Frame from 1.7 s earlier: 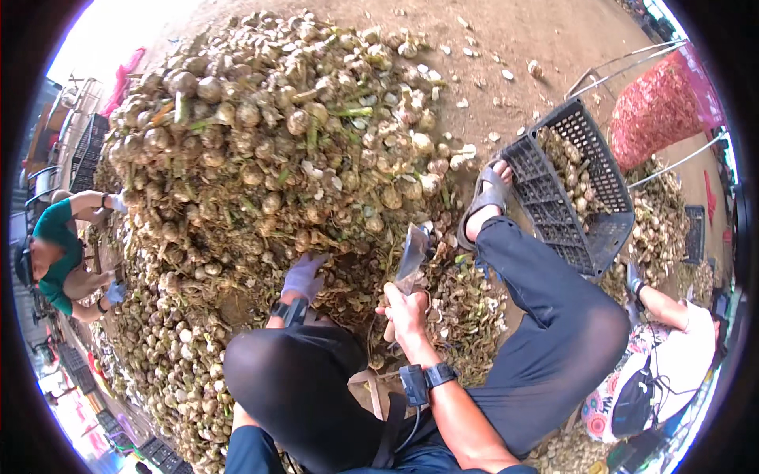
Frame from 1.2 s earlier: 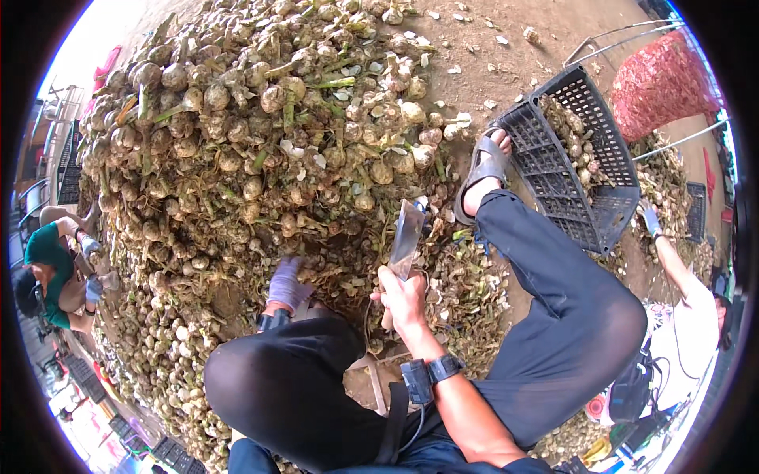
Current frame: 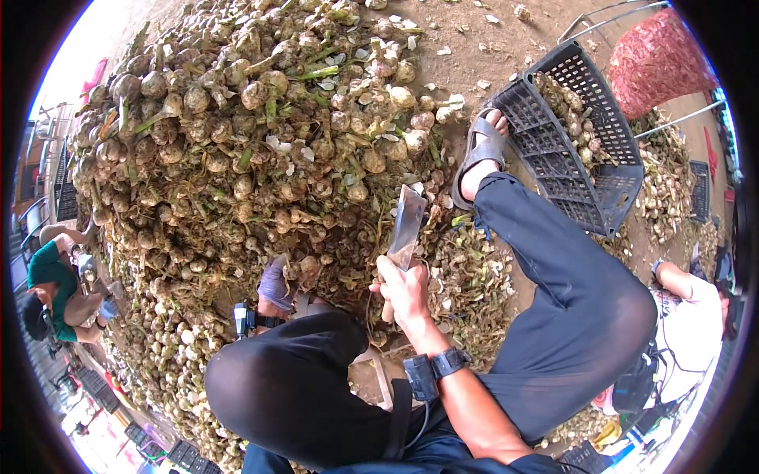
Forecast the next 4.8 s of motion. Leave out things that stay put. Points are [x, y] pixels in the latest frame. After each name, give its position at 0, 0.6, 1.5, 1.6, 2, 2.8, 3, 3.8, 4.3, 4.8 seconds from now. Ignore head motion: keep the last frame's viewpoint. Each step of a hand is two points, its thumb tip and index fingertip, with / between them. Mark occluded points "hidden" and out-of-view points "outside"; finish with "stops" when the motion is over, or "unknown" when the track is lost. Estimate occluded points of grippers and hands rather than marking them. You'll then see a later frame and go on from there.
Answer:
steel cleaver with wooden handle: [403, 241] [406, 239] [414, 239] [410, 240] [420, 233] [414, 217] [481, 215] [511, 211] [521, 215] [512, 211]
handful of garlic bulbs: [296, 271] [306, 254] [310, 240] [311, 239] [313, 233] [610, 94] hidden hidden hidden hidden
left hand: [283, 255]/[292, 249] [309, 265]/[305, 244] [321, 246]/[328, 214] [320, 250]/[324, 219] [324, 240]/[314, 223] [587, 48]/[553, 3] [330, 139]/[326, 139] [391, 250]/[367, 235] [356, 244]/[347, 230] [356, 226]/[333, 213]
right hand: [381, 259]/[379, 268] [388, 257]/[383, 266] [391, 255]/[385, 266] [390, 255]/[387, 268] [399, 250]/[393, 259] [395, 237]/[382, 254] [453, 221]/[441, 233] [469, 211]/[458, 225] [465, 210]/[452, 227] [480, 211]/[469, 223]

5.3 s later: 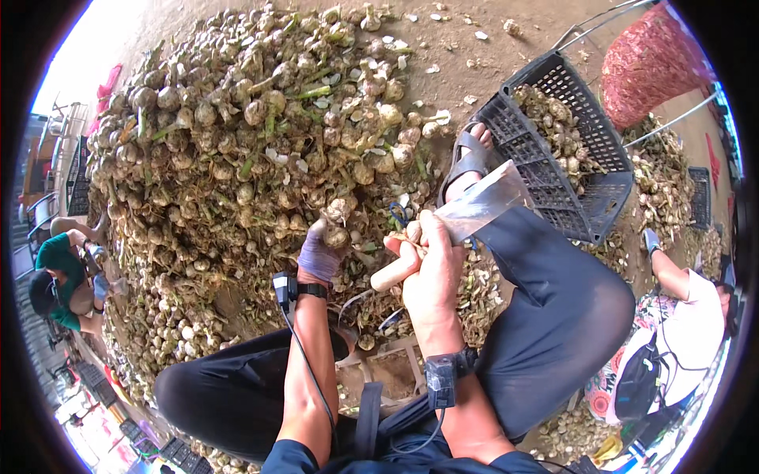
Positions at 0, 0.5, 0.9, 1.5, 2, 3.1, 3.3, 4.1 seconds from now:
steel cleaver with wooden handle: [472, 210] [536, 214] [566, 219] [543, 220] [353, 292] [399, 218] [391, 233] [350, 238]
handful of garlic bulbs: [337, 223] [424, 156] [509, 133] hidden hidden hidden hidden hidden
garlic bulb: [414, 231] [479, 236] [473, 242] [458, 257] [300, 276] [324, 278] [320, 281] [223, 315]
left hand: [324, 220]/[339, 211] [407, 148]/[422, 127] [498, 96]/[524, 107] [432, 320]/[405, 223] [328, 301]/[303, 238] [350, 303]/[319, 246] [348, 304]/[313, 243] [226, 329]/[219, 297]
right hand: [431, 214]/[421, 226] [486, 219]/[472, 235] [526, 219]/[509, 230] [497, 243]/[459, 244] [360, 304]/[384, 295] [364, 253]/[355, 257] [356, 268]/[346, 264] [351, 263]/[355, 265]

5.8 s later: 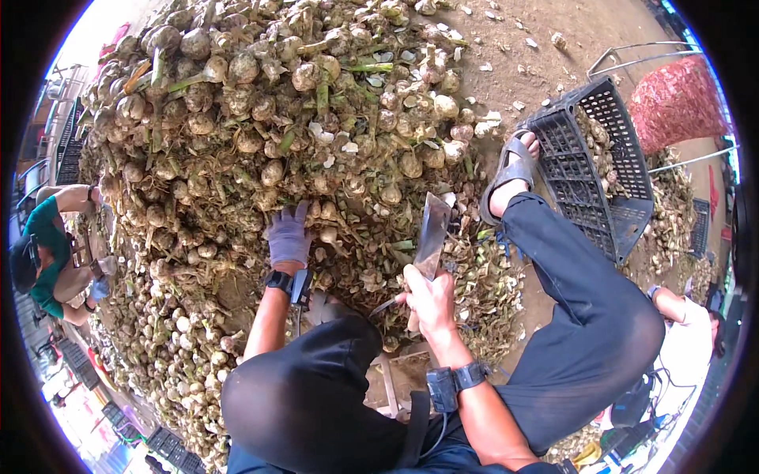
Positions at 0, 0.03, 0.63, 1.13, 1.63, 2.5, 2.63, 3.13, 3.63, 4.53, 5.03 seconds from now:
steel cleaver with wooden handle: [429, 246] [429, 246] [424, 246] [424, 245] [423, 246] [438, 241] [445, 239] [461, 235] [471, 214] [441, 238] [358, 263]
handful of garlic bulbs with stalks: hidden hidden hidden hidden hidden [353, 248] [367, 244] [382, 177] [632, 125] hidden hidden
left hand: [307, 233]/[303, 202] [305, 234]/[294, 205] [324, 244]/[300, 216] [330, 245]/[326, 207] [347, 261]/[332, 225] [365, 262]/[344, 235] [372, 257]/[355, 228] [385, 181]/[389, 162] [621, 99]/[604, 71] unknown
right hand: [409, 267]/[403, 279] [408, 267]/[402, 279] [404, 267]/[400, 279] [404, 269]/[400, 280] [403, 269]/[399, 282] [415, 265]/[407, 275] [421, 263]/[412, 274] [441, 254]/[430, 263] [453, 233]/[437, 240] [409, 257]/[403, 274] [332, 272]/[342, 267]

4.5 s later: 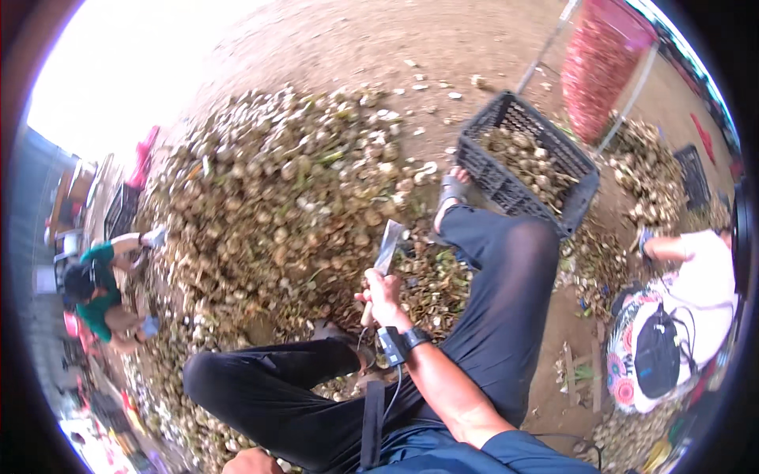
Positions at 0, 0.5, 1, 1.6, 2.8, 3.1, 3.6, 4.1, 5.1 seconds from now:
steel cleaver with wooden handle: [385, 254] [342, 292] [312, 317] [262, 213] [317, 293] [384, 227] [344, 241] [373, 224] [374, 242]
garlic bulb with dry stalk: hidden hidden hidden [246, 255] [304, 271] [311, 272] [305, 264] [291, 272] [141, 408]
left hand: outside [159, 459]/[171, 461] [136, 415]/[153, 423] [190, 313]/[179, 284] [327, 290]/[304, 258] [324, 282]/[313, 259] [304, 268]/[305, 245] [304, 277]/[287, 249] [149, 406]/[141, 391]
right hand: [365, 270]/[364, 284] [325, 301]/[334, 299] [329, 320]/[333, 312] [247, 260]/[251, 251] [340, 285]/[345, 274] [378, 248]/[381, 255] [330, 267]/[320, 267] [342, 259]/[342, 259] [364, 265]/[366, 275]

